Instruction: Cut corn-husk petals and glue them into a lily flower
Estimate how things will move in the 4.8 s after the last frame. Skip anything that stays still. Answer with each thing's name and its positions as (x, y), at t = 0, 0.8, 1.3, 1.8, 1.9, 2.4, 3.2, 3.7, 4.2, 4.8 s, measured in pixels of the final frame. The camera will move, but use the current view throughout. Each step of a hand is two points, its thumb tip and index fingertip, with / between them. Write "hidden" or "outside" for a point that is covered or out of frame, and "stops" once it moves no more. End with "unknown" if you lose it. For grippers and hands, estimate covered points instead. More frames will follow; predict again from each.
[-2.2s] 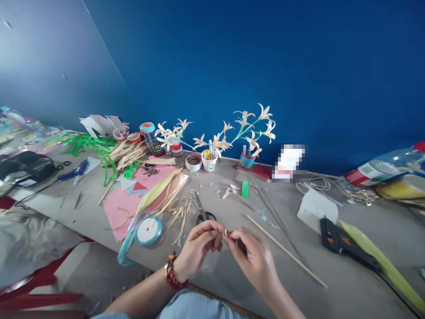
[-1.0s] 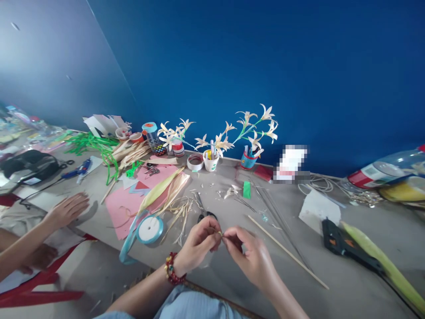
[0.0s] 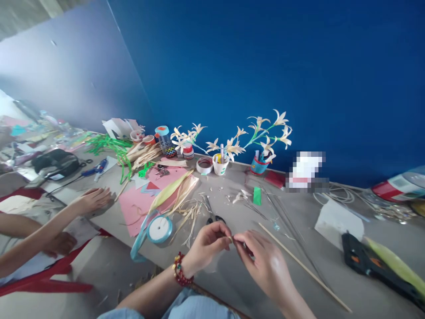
thin corn-husk strip: (232, 239) (234, 241) (234, 240) (234, 230) (235, 229) (237, 232) (234, 239) (235, 239) (236, 240) (238, 242)
right hand: (240, 240)/(235, 245) (242, 243)/(234, 244) (244, 245)/(233, 240) (249, 243)/(245, 239) (246, 245)/(242, 243) (242, 244)/(236, 244) (241, 242)/(238, 248) (241, 243)/(237, 245) (244, 246)/(242, 251) (245, 250)/(244, 253)

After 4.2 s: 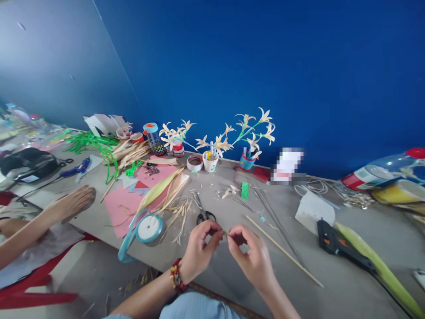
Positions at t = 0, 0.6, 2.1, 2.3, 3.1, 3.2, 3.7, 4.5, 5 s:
thin corn-husk strip: (225, 233) (227, 234) (230, 235) (231, 234) (231, 233) (231, 233) (232, 235) (227, 238) (229, 243)
left hand: (222, 233)/(222, 237) (222, 233)/(222, 238) (224, 235)/(227, 229) (222, 233)/(225, 228) (216, 230)/(220, 230) (216, 231)/(220, 231) (222, 234)/(225, 238) (225, 239)/(224, 242) (224, 242)/(222, 248)
right hand: (232, 238)/(231, 243) (233, 241)/(232, 244) (236, 234)/(236, 238) (239, 233)/(238, 239) (243, 230)/(242, 239) (243, 230)/(242, 239) (240, 232)/(241, 242) (236, 243)/(229, 243) (236, 248)/(233, 254)

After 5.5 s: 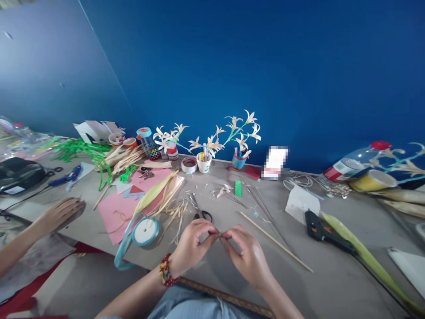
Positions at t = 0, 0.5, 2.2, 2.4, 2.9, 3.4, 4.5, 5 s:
thin corn-husk strip: (220, 234) (228, 233) (212, 242) (205, 235) (219, 199) (211, 184) (226, 202) (220, 201)
short thin wire: hidden hidden hidden hidden (219, 207) (259, 181) (223, 224) (223, 224)
left hand: (217, 233)/(218, 238) (221, 240)/(220, 242) (210, 247)/(207, 250) (202, 242)/(200, 243) (215, 202)/(213, 205) (198, 191)/(197, 193) (218, 211)/(220, 213) (219, 214)/(221, 216)
right hand: (226, 238)/(225, 244) (239, 202)/(238, 204) (227, 200)/(226, 204) (225, 201)/(224, 204) (221, 208)/(219, 210) (257, 185)/(253, 187) (224, 225)/(221, 228) (225, 226)/(223, 230)

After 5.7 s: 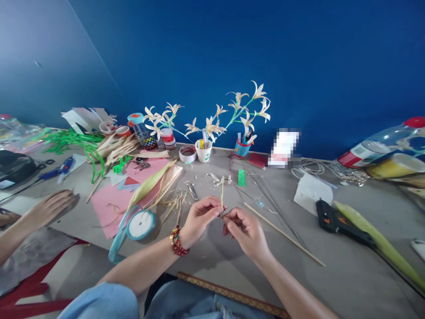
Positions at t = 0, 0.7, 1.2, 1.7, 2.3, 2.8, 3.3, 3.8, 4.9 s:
thin corn-husk strip: (222, 193) (232, 207) (226, 214) (227, 214) (229, 220) (230, 227) (231, 228) (229, 226) (227, 220)
short thin wire: (224, 218) (225, 230) (224, 227) (225, 230) (228, 234) (225, 234) hidden hidden hidden
left hand: (222, 208)/(222, 211) (229, 219)/(229, 223) (228, 215)/(226, 221) (228, 216)/(223, 222) (231, 223)/(228, 226) (231, 221)/(226, 224) (230, 223)/(231, 221) (229, 219)/(229, 220) (230, 221)/(227, 228)
right hand: (226, 218)/(226, 225) (236, 216)/(228, 211) (235, 218)/(229, 218) (230, 216)/(229, 219) (230, 220)/(236, 222) (231, 219)/(233, 221) (232, 216)/(236, 221) (232, 214)/(234, 218) (230, 215)/(232, 219)

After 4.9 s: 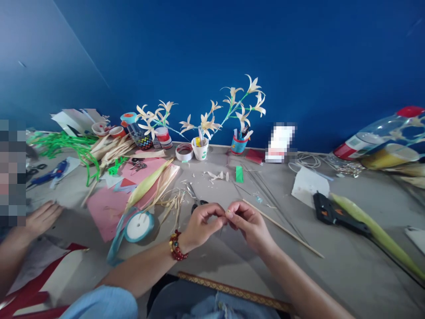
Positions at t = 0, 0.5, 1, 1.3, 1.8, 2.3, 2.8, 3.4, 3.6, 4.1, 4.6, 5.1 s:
thin corn-husk strip: (225, 217) (227, 215) (227, 216) (225, 216) (228, 213) (227, 214) (227, 211) (228, 211) (228, 212) (225, 217) (229, 209) (228, 209)
left hand: (228, 218)/(226, 225) (227, 218)/(228, 223) (226, 214)/(224, 221) (224, 218)/(223, 225) (224, 214)/(226, 218) (226, 213)/(225, 216) (231, 221)/(223, 222) (223, 210)/(223, 220) (222, 212)/(222, 220) (223, 219)/(222, 228) (227, 212)/(227, 219) (224, 215)/(224, 219)

